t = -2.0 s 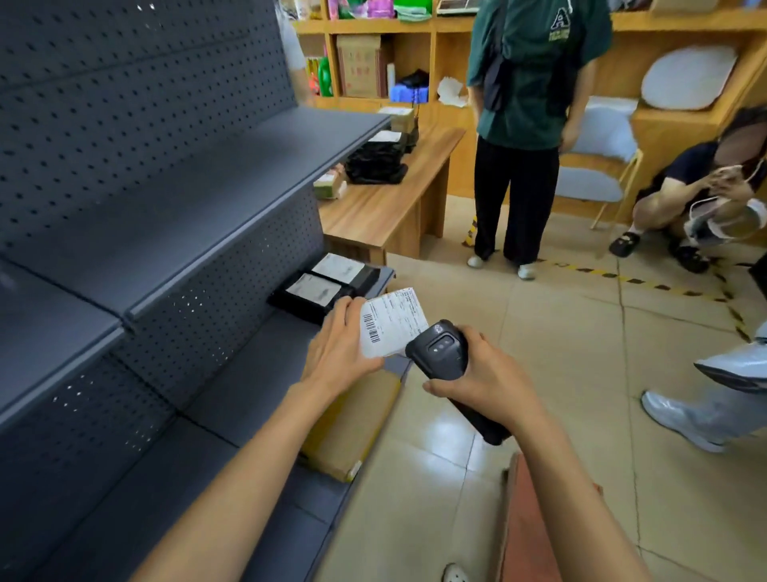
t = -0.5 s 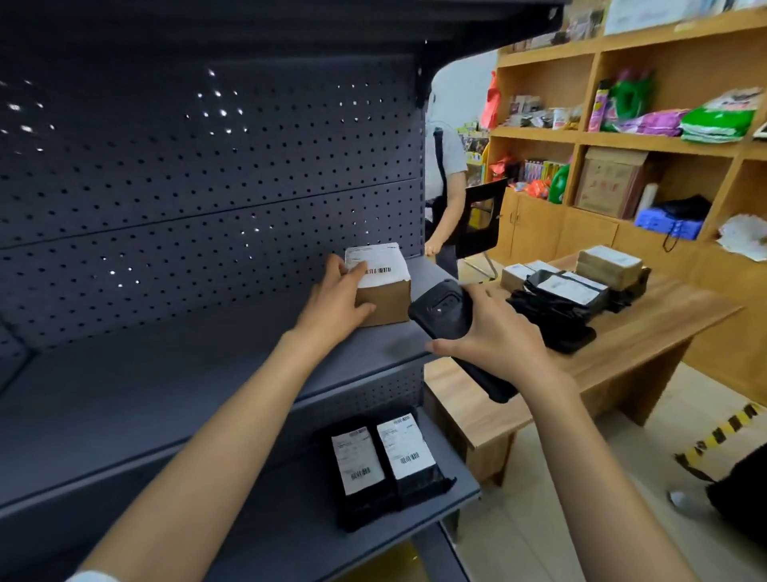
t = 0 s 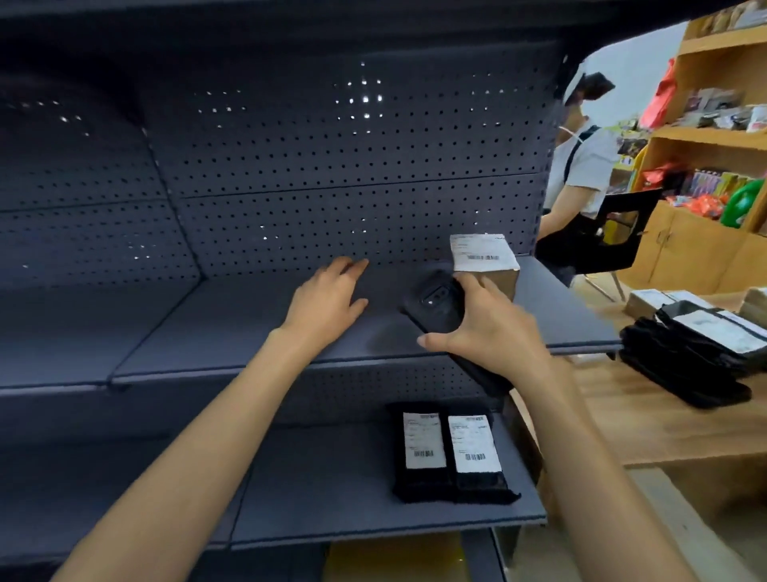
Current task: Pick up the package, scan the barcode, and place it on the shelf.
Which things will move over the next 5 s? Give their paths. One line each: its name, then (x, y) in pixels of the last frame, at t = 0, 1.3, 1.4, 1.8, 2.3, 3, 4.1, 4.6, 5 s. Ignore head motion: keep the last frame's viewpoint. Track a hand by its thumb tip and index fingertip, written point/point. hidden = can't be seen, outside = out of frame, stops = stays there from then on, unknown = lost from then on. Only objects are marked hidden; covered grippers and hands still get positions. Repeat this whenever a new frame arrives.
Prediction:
black handheld barcode scanner: (447, 319) outside outside outside outside outside outside outside outside
left hand: (366, 296)/(363, 254) outside outside unknown
right hand: (416, 339)/(449, 275) outside outside outside outside outside outside outside outside

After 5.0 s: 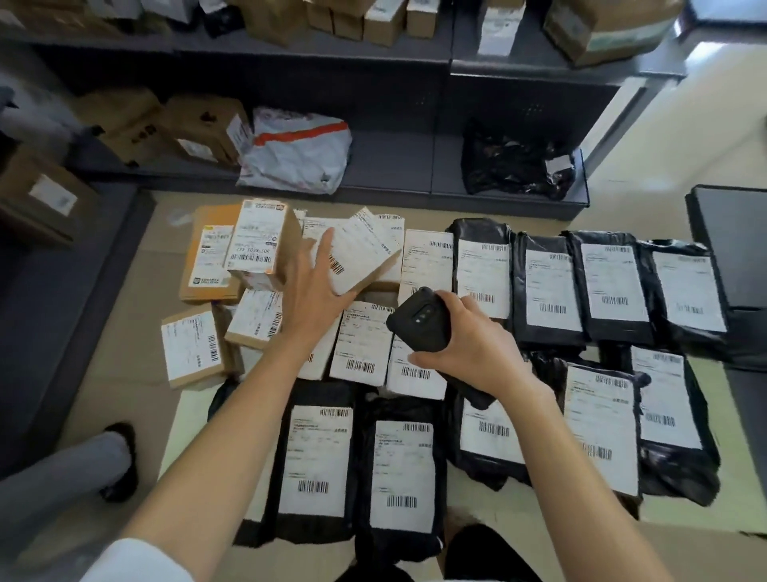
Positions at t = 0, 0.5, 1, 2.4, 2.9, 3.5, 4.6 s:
black handheld barcode scanner: (433, 335) (432, 394) (439, 418) outside hidden hidden hidden
brown cardboard box with white label: (358, 251) (392, 293) (402, 299) outside outside hidden hidden
left hand: (357, 289)/(327, 230) (352, 332)/(378, 264) (366, 327)/(382, 249) outside outside unknown
right hand: (408, 357)/(434, 294) (396, 412)/(452, 344) (400, 446)/(466, 359) outside unknown

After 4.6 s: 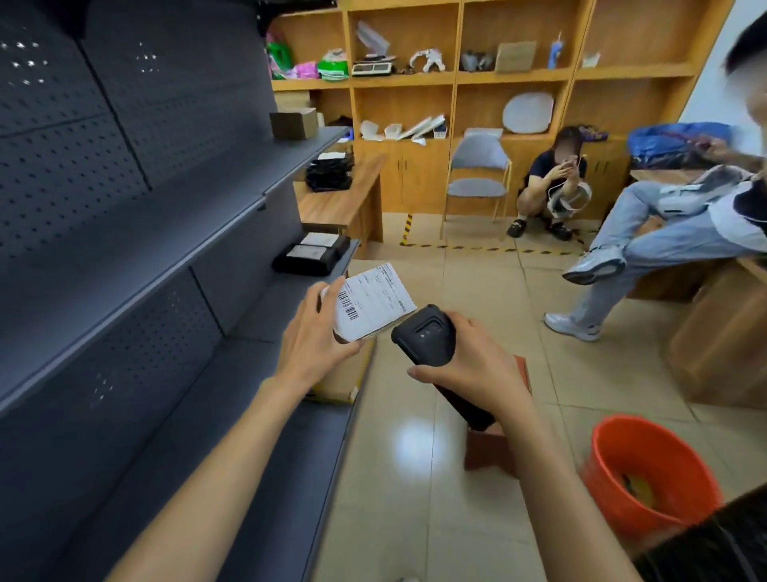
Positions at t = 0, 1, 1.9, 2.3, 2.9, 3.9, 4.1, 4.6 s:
black handheld barcode scanner: (437, 353) (361, 134) (316, 126) (329, 123) (298, 129) (274, 495) outside hidden
brown cardboard box with white label: (372, 302) (325, 96) (286, 112) (302, 103) (308, 101) hidden hidden hidden
left hand: (367, 340)/(343, 279) (323, 124)/(295, 92) (275, 140)/(255, 117) (288, 126)/(274, 113) (265, 147)/(246, 129) outside outside unknown
right hand: (409, 369)/(432, 316) (353, 139)/(354, 117) (314, 131)/(305, 112) (330, 128)/(316, 113) (306, 136)/(276, 116) (326, 486)/(217, 558) outside unknown

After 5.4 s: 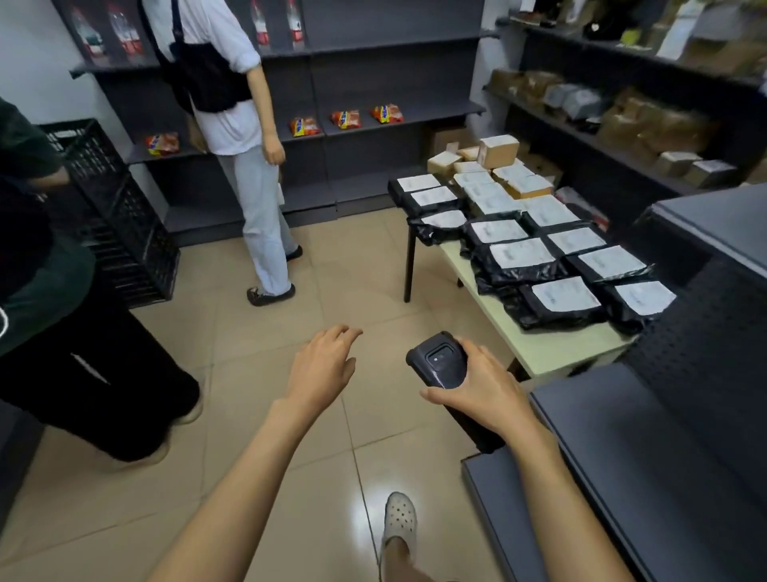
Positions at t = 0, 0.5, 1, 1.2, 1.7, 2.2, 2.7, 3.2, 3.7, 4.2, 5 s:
black handheld barcode scanner: (449, 377) (449, 229) (472, 186) (482, 183) (511, 153) (504, 150) (503, 128) (505, 114) (501, 115) (504, 128) (502, 132)
cardboard box with red-lettered tape: (497, 151) (497, 151) (497, 151) (497, 151) (497, 151) (504, 152) (528, 127) (531, 125) (532, 124) (543, 137) (533, 140)
left hand: (350, 358)/(359, 327) (393, 224)/(402, 210) (445, 176)/(456, 168) (458, 172)/(468, 163) (493, 139)/(496, 127) (493, 153)/(503, 130) (505, 125)/(526, 103) (511, 120)/(536, 96) (510, 121)/(537, 97) (518, 134)/(548, 110) (516, 134)/(541, 111)
right hand: (421, 393)/(446, 342) (429, 232)/(453, 212) (458, 184)/(485, 179) (467, 178)/(498, 176) (498, 150)/(523, 147) (492, 145)/(519, 147) (492, 124)/(522, 124) (492, 114)/(526, 105) (488, 117)/(520, 106) (491, 130)/(526, 119) (489, 133)/(524, 124)

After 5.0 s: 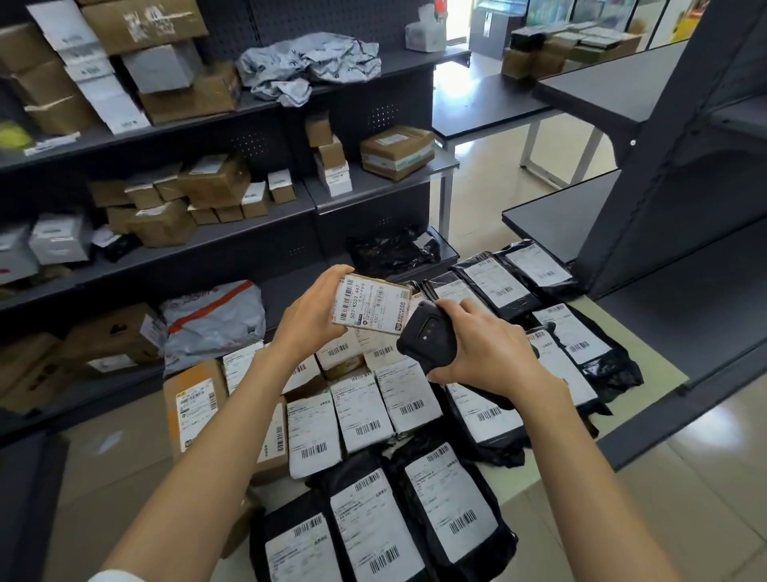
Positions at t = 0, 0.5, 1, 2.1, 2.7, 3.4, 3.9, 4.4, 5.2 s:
black handheld barcode scanner: (440, 346) (587, 380) outside outside outside outside outside outside outside
cardboard box with red-lettered tape: (372, 305) (512, 313) outside outside outside outside outside outside outside
left hand: (352, 328)/(353, 272) (490, 336)/(494, 274) outside outside outside outside outside outside outside
right hand: (426, 374)/(433, 304) (563, 398)/(591, 335) outside outside outside outside outside outside outside

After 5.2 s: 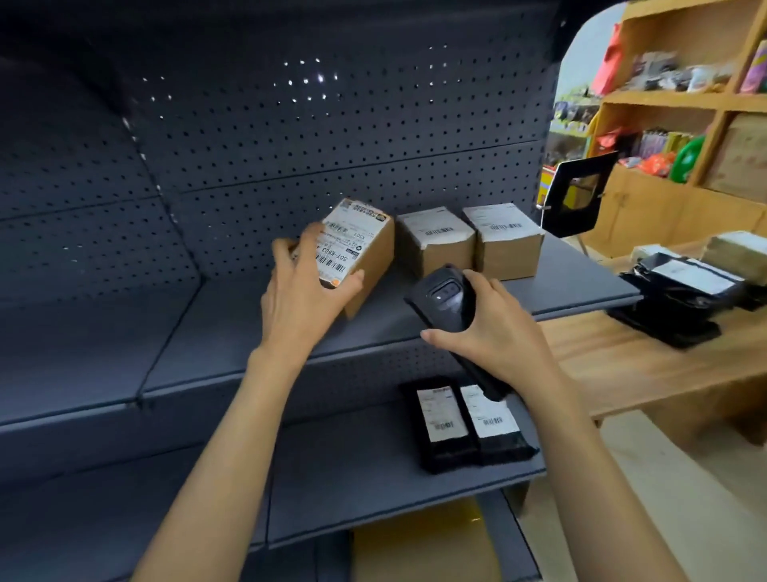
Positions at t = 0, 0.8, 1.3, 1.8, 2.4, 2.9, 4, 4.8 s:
black handheld barcode scanner: (453, 317) (484, 313) (363, 340) (36, 513) outside outside outside outside
cardboard box with red-lettered tape: (354, 252) (405, 250) (401, 255) hidden hidden hidden hidden hidden
left hand: (359, 273)/(322, 227) (389, 277)/(378, 227) (264, 329)/(260, 296) outside outside outside unknown
right hand: (422, 329)/(458, 268) (456, 327)/(487, 267) (338, 367)/(355, 290) outside outside outside unknown

